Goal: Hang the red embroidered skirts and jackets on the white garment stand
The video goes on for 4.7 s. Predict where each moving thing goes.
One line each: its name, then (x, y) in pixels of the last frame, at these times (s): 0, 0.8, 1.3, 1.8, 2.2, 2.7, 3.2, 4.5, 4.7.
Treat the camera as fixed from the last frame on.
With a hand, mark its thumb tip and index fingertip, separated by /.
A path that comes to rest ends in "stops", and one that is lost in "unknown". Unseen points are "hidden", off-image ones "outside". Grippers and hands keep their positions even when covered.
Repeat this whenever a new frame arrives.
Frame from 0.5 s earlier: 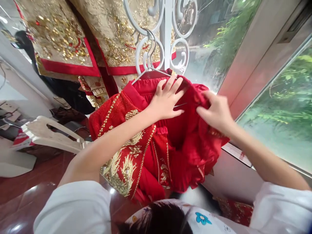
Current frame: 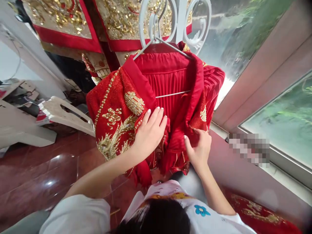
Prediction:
red embroidered pleated skirt: (156, 117) (163, 115) (164, 120) (165, 124) (161, 122) (154, 126) (156, 123) (162, 105) (164, 103)
left hand: (164, 127)/(169, 117) (153, 140)/(158, 142) (157, 131)/(158, 134) (145, 93)/(153, 93) (143, 81)/(134, 89) (139, 43)/(117, 53) (148, 84)/(131, 84) (146, 153)/(146, 159) (152, 159)/(152, 158)
right hand: (189, 136)/(196, 128) (184, 151)/(186, 138) (201, 183)/(208, 192) (181, 157)/(176, 149) (150, 129)/(149, 122) (164, 144)/(163, 156) (191, 87)/(194, 76) (199, 144)/(203, 138) (202, 143)/(205, 138)

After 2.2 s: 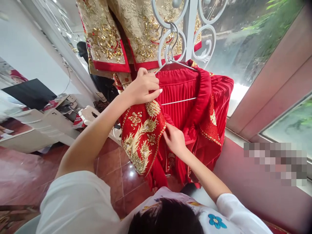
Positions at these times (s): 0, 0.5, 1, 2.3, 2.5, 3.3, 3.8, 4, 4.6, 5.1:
red embroidered pleated skirt: (173, 124) (168, 125) (168, 125) (174, 111) (175, 109) (173, 111) (176, 113) (175, 112) (170, 113) (172, 116)
left hand: (160, 91)/(152, 97) (158, 65)/(142, 73) (163, 93)/(150, 93) (159, 153)/(158, 159) (164, 160)/(164, 160) (177, 167)/(178, 166) (174, 169)/(173, 169) (174, 169)/(175, 169) (176, 163)/(175, 164) (177, 159)/(177, 163)
right hand: (163, 130)/(162, 124) (176, 137)/(175, 148) (200, 94)/(203, 85) (210, 147)/(214, 141) (213, 147)/(216, 142) (180, 166)/(176, 166) (175, 165)/(175, 169) (177, 165)/(178, 170) (175, 154)/(178, 162) (174, 135)/(178, 143)

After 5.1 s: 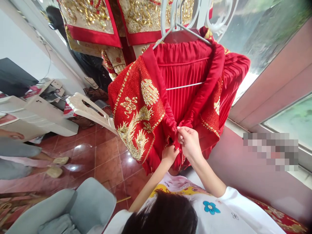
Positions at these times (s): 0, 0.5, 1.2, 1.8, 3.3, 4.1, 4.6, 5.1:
left hand: (177, 149)/(176, 152) (181, 153)/(174, 159) (181, 140)/(181, 143) (185, 150)/(183, 150) (176, 139)/(183, 137) (176, 139)/(178, 135) (176, 133)/(180, 134) (184, 142)/(184, 137)
right hand: (178, 126)/(181, 135) (196, 127)/(193, 130) (187, 133)/(187, 130) (182, 138)/(180, 145) (188, 137)/(183, 132) (188, 139)/(182, 136) (185, 140)/(184, 145) (186, 131)/(184, 134)

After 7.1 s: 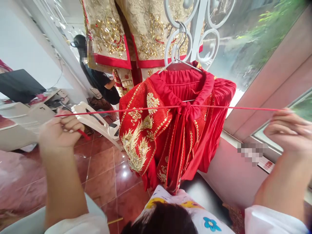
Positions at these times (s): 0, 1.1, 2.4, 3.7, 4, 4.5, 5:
red embroidered pleated skirt: (173, 127) (172, 132) (166, 137) (174, 131) (175, 131) (173, 130) (175, 127)
left hand: (71, 110)/(62, 121) (160, 87)/(154, 90) (160, 96)/(159, 93) (175, 130)/(171, 128) (170, 119)/(169, 119) (169, 118)/(166, 124) (137, 86)/(122, 96)

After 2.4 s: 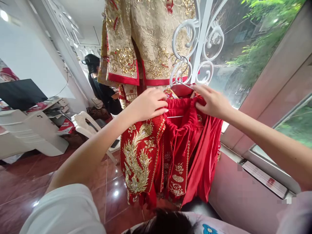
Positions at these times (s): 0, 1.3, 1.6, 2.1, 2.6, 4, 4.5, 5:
red embroidered pleated skirt: (171, 150) (177, 143) (178, 143) (177, 142) (181, 140) (187, 146) (187, 147) (179, 141)
left hand: (166, 111)/(165, 108) (178, 142)/(174, 140) (173, 131)/(172, 132) (173, 131)/(171, 136) (148, 103)/(135, 110) (179, 119)/(172, 126) (178, 103)/(163, 111) (157, 106)/(154, 109)
right hand: (197, 102)/(190, 93) (181, 132)/(183, 133) (182, 129)/(182, 131) (191, 135)/(188, 137) (223, 114)/(224, 118) (191, 115)/(188, 117) (198, 111)/(212, 117) (202, 109)/(204, 116)

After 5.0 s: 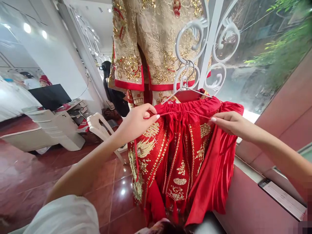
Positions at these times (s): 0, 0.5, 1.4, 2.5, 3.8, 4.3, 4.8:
red embroidered pleated skirt: (180, 156) (181, 154) (183, 151) (180, 148) (179, 147) (179, 149) (181, 157)
left hand: (158, 115)/(154, 118) (170, 126)/(163, 123) (171, 130)/(169, 135) (170, 142)/(171, 143) (175, 138)/(175, 142) (175, 137)/(174, 132) (177, 121)/(171, 123)
right hand: (210, 119)/(212, 127) (199, 120)/(202, 120) (178, 138)/(177, 136) (176, 129)/(175, 132) (177, 132)/(176, 139) (190, 128)/(188, 128) (191, 128)/(194, 132)

